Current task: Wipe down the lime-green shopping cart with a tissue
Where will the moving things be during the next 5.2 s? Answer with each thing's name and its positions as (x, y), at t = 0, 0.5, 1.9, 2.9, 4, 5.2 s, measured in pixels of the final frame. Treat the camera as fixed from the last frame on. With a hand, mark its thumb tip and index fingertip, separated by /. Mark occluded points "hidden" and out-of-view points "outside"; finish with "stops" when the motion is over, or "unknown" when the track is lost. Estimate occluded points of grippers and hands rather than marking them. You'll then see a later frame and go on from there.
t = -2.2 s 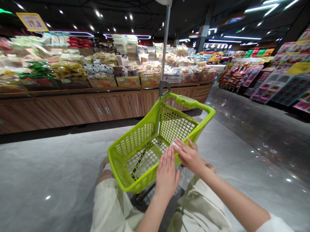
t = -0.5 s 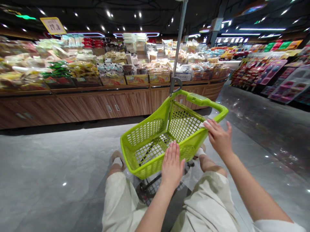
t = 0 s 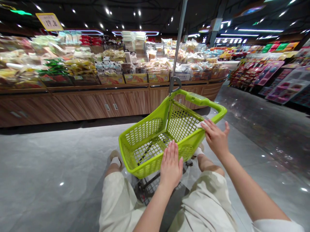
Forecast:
white tissue: (201, 124) (202, 125) (200, 128) (202, 126) (199, 127) (180, 142)
right hand: (204, 132)/(198, 125) (206, 133)/(200, 124) (204, 135)/(197, 128) (205, 132)/(199, 125) (201, 136)/(195, 127) (186, 148)/(177, 141)

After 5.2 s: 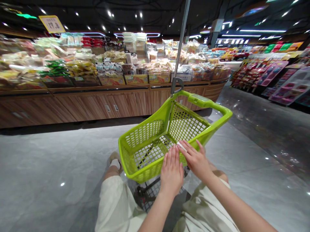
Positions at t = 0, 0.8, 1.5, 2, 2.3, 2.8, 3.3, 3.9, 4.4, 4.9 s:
white tissue: (181, 146) (207, 127) (180, 144) (180, 145) (204, 128) (205, 129) (203, 129) (191, 138) (192, 136) (193, 135)
right hand: (188, 153)/(178, 145) (207, 138)/(200, 128) (189, 152)/(178, 144) (188, 153)/(177, 146) (206, 139)/(199, 129) (206, 139)/(200, 129) (205, 139)/(198, 130) (194, 148)/(185, 138) (195, 146)/(187, 136) (197, 145)/(189, 136)

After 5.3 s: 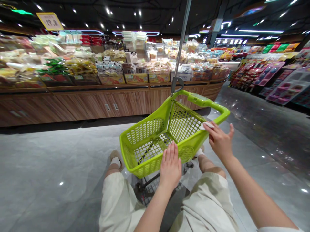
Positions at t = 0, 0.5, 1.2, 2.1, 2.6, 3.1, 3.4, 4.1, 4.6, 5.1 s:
lime-green shopping cart: (166, 137) (165, 136) (166, 136) (166, 137) (166, 137) (166, 137) (166, 137) (166, 139) (161, 145) (159, 149)
white tissue: (206, 125) (204, 126) (186, 137) (202, 126) (204, 126) (203, 127) (180, 141) (199, 132) (196, 140) (228, 126)
left hand: (179, 159)/(176, 144) (178, 159)/(176, 144) (179, 159)/(176, 144) (178, 159)/(175, 144) (178, 159)/(175, 144) (178, 159)/(175, 145) (178, 159)/(176, 145) (173, 161)/(172, 147) (164, 165)/(165, 155) (206, 160)/(216, 145)
right hand: (209, 133)/(203, 124) (206, 133)/(200, 125) (190, 145)/(181, 137) (205, 135)/(198, 127) (207, 134)/(200, 125) (207, 134)/(199, 126) (189, 148)/(178, 142) (205, 139)/(196, 132) (201, 148)/(193, 139) (233, 136)/(222, 126)

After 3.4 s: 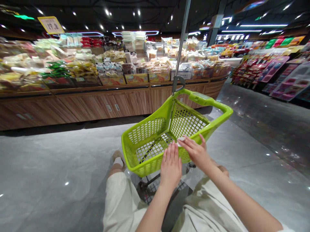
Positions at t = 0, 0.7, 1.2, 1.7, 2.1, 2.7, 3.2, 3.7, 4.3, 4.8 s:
lime-green shopping cart: (168, 136) (167, 139) (162, 144) (161, 148) stops
white tissue: (182, 140) (201, 131) (198, 138) (230, 124) (238, 116) (218, 126) (210, 132) (214, 130) (229, 119) (212, 129)
left hand: (179, 158)/(177, 144) (174, 160)/(173, 146) (166, 164)/(167, 154) (208, 159)/(218, 144) (202, 155)/(216, 147) (200, 156)/(211, 144) stops
right hand: (190, 147)/(179, 141) (207, 137)/(198, 131) (203, 147)/(195, 138) (235, 134)/(224, 124) (241, 129)/(230, 118) (225, 136)/(215, 125) (220, 140)/(208, 132) (224, 138)/(211, 130) (233, 132)/(223, 120) (226, 138)/(212, 129)

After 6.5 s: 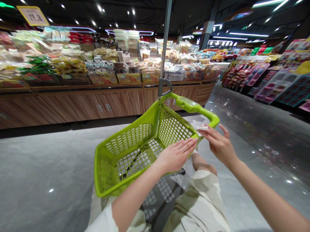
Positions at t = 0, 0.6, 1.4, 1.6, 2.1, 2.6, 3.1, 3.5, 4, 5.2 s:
white tissue: (202, 130) (214, 119) (216, 118) (197, 133) (208, 122) (216, 118) (201, 127) (208, 124) (210, 119) (199, 131)
right hand: (210, 139)/(198, 130) (219, 133)/(209, 121) (220, 133)/(210, 120) (210, 142)/(196, 133) (216, 135)/(204, 125) (220, 133)/(210, 121) (211, 139)/(201, 127) (214, 137)/(204, 125) (218, 131)/(208, 120) (208, 140)/(196, 131)

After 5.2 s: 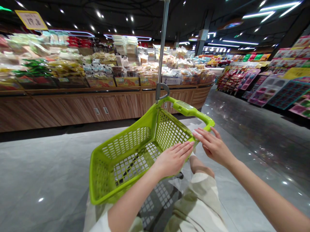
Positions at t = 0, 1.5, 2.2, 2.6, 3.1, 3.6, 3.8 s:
white tissue: (196, 134) (208, 121) (200, 129) (202, 126) (206, 122) (190, 136) (207, 122)
right hand: (204, 143)/(193, 134) (215, 131)/(205, 121) (207, 137)/(196, 129) (209, 136)/(198, 127) (213, 134)/(204, 122) (204, 141)/(192, 132) (214, 133)/(203, 123)

